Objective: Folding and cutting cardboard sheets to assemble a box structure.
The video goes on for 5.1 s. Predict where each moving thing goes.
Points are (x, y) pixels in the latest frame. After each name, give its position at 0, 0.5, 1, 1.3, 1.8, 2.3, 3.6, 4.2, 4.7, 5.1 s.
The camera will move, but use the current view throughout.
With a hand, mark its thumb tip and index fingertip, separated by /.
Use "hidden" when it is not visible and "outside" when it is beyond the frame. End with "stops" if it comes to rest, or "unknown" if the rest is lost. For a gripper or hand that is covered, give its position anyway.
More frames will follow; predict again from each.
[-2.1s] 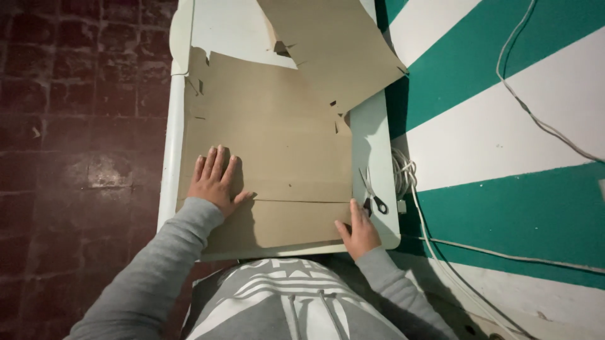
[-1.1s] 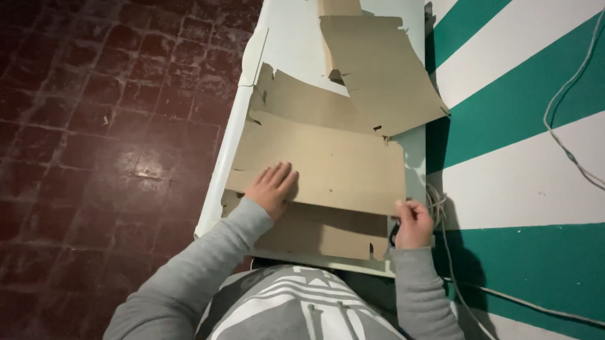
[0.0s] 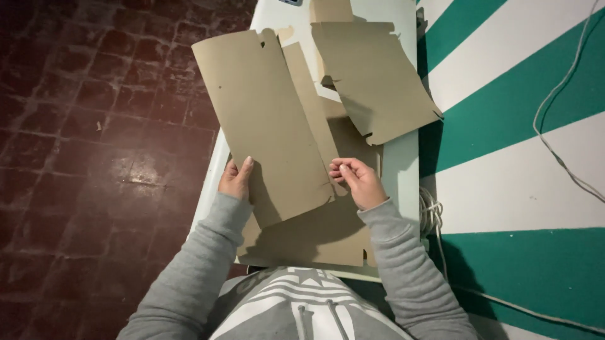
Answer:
creased brown cardboard box blank: (269, 127) (276, 132) (301, 83) (300, 130) (294, 179) (306, 159) (293, 155) (299, 146) (298, 142) (304, 148)
left hand: (248, 161)/(251, 155) (257, 165)/(261, 159) (266, 175)/(230, 154) (264, 193)/(268, 176) (281, 193)/(277, 182) (291, 200)/(283, 186) (282, 220)/(273, 208) (290, 214)/(277, 207) (293, 216)/(281, 199) (253, 207)/(255, 183)
right hand: (343, 167)/(335, 162) (334, 169)/(331, 165) (362, 164)/(358, 154) (351, 208)/(345, 198) (339, 210)/(341, 198) (326, 182)/(341, 162) (333, 146)/(347, 120) (315, 219)/(326, 219) (306, 217)/(313, 202) (339, 219)/(332, 203)

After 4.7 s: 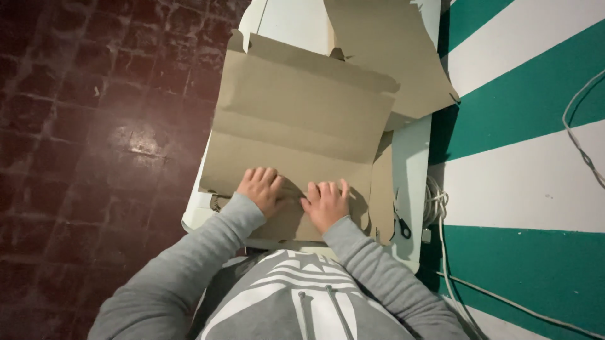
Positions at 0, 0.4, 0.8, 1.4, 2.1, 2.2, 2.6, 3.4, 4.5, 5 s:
creased brown cardboard box blank: (298, 125) (304, 132) (297, 132) (283, 121) (284, 117) (282, 121) (282, 120) (280, 123) (324, 129) (314, 127)
left hand: (291, 202)/(278, 183) (250, 190)/(252, 167) (218, 183)/(225, 160) (312, 195)/(307, 185) (306, 196)/(299, 191) (306, 198)/(298, 194) (320, 210)/(314, 194) (330, 202)/(326, 194) (278, 210)/(274, 201) (270, 219)/(278, 198)
right hand: (304, 203)/(311, 188) (337, 206)/(331, 190) (352, 208)/(345, 194) (357, 224)/(348, 203) (345, 210)/(351, 200) (347, 209)/(353, 199) (343, 213)/(351, 203) (345, 222)/(348, 209) (369, 190)/(366, 192) (312, 209)/(301, 193)

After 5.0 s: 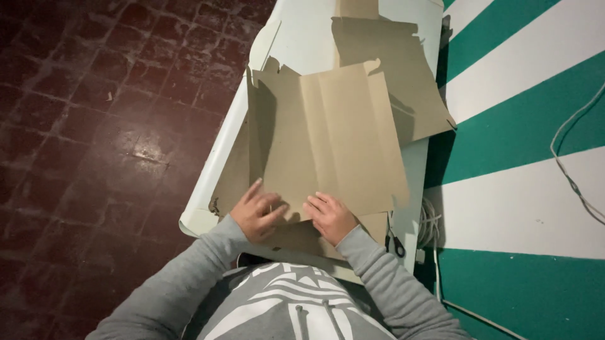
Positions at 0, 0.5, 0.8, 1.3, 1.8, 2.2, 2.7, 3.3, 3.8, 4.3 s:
creased brown cardboard box blank: (323, 142) (319, 140) (321, 140) (319, 138) (310, 138) (302, 138) (303, 139) (302, 135) (289, 146) (289, 142)
left hand: (273, 228)/(283, 208) (275, 206)/(260, 202) (280, 204)/(267, 177) (262, 199)/(264, 174) (263, 194)/(258, 189) (248, 185)/(251, 178) (286, 200)/(290, 176) (296, 193)/(287, 191) (287, 236)/(291, 198) (303, 218)/(297, 197)
right hand: (315, 222)/(305, 205) (295, 200)/(312, 194) (291, 202)/(310, 177) (318, 196)/(341, 174) (313, 226)/(322, 192) (301, 202)/(313, 199) (293, 202)/(316, 196) (325, 217)/(340, 198) (326, 240)/(327, 217) (319, 214)/(337, 215)

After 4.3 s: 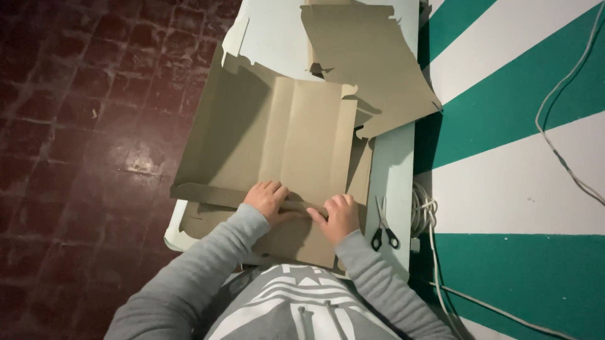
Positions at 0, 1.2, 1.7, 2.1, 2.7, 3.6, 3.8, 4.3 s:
creased brown cardboard box blank: (272, 142) (267, 134) (262, 136) (263, 137) (291, 147) (292, 151) (287, 146) (268, 146)
left hand: (294, 215)/(286, 195) (296, 198)/(288, 195) (293, 199)/(283, 197) (295, 202)/(283, 201) (284, 211)/(272, 210) (224, 167)/(230, 167) (207, 151)/(177, 131) (288, 203)/(297, 208)
right hand: (309, 210)/(327, 209) (338, 229)/(338, 204) (330, 209)/(344, 206) (332, 206)/(346, 195) (362, 160)/(358, 166) (383, 169)/(363, 168) (352, 178)/(355, 184) (329, 195)/(326, 198)

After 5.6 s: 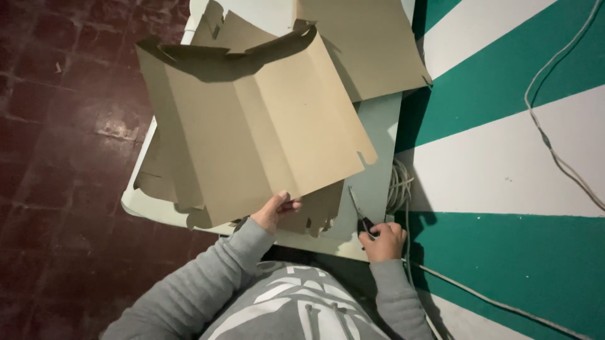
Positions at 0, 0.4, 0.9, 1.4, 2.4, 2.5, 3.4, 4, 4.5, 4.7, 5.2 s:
creased brown cardboard box blank: (257, 127) (261, 127) (257, 121) (257, 128) (264, 135) (265, 135) (277, 141) (274, 134) stops
black-handled scissors: (363, 221) (363, 230) (367, 240) (365, 250) (276, 227) (273, 226) (285, 247) (281, 252) (282, 246) stops
left hand: (281, 194)/(289, 198) (283, 193)/(293, 196) (284, 192)/(294, 193) (281, 195)/(291, 197) (286, 203)/(298, 210) (286, 204)/(299, 211) (286, 227)/(301, 234) stops
right hand: (365, 235)/(375, 231) (362, 246)/(372, 240) (358, 254)/(370, 249) (358, 259)/(364, 257) (312, 235)/(308, 253) (311, 237)/(308, 254) (304, 273)/(308, 273) (309, 273)/(312, 267) (309, 267)/(309, 264) (307, 265)/(310, 264) (307, 266)/(313, 268)

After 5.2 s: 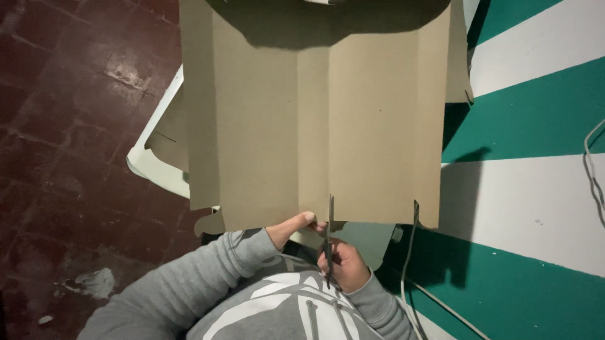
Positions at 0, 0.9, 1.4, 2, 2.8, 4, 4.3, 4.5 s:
creased brown cardboard box blank: (315, 118) (321, 123) (320, 121) (326, 130) (331, 121) (330, 125) stops
black-handled scissors: (329, 242) (331, 238) (330, 234) (335, 231) (321, 233) stops
left hand: (309, 215)/(322, 224) (310, 221)/(321, 235) (311, 219)/(322, 229) (290, 205)/(297, 204) (299, 196)/(306, 200) (302, 199)/(314, 204) (302, 201)/(308, 207) (302, 202)/(309, 209)
right hand: (320, 260)/(325, 264) (322, 256)/(321, 247) (323, 253)/(319, 233) (333, 239)/(316, 244) (319, 249)/(311, 257) (316, 248)/(316, 259) (318, 243)/(316, 252) (316, 243)/(316, 251)

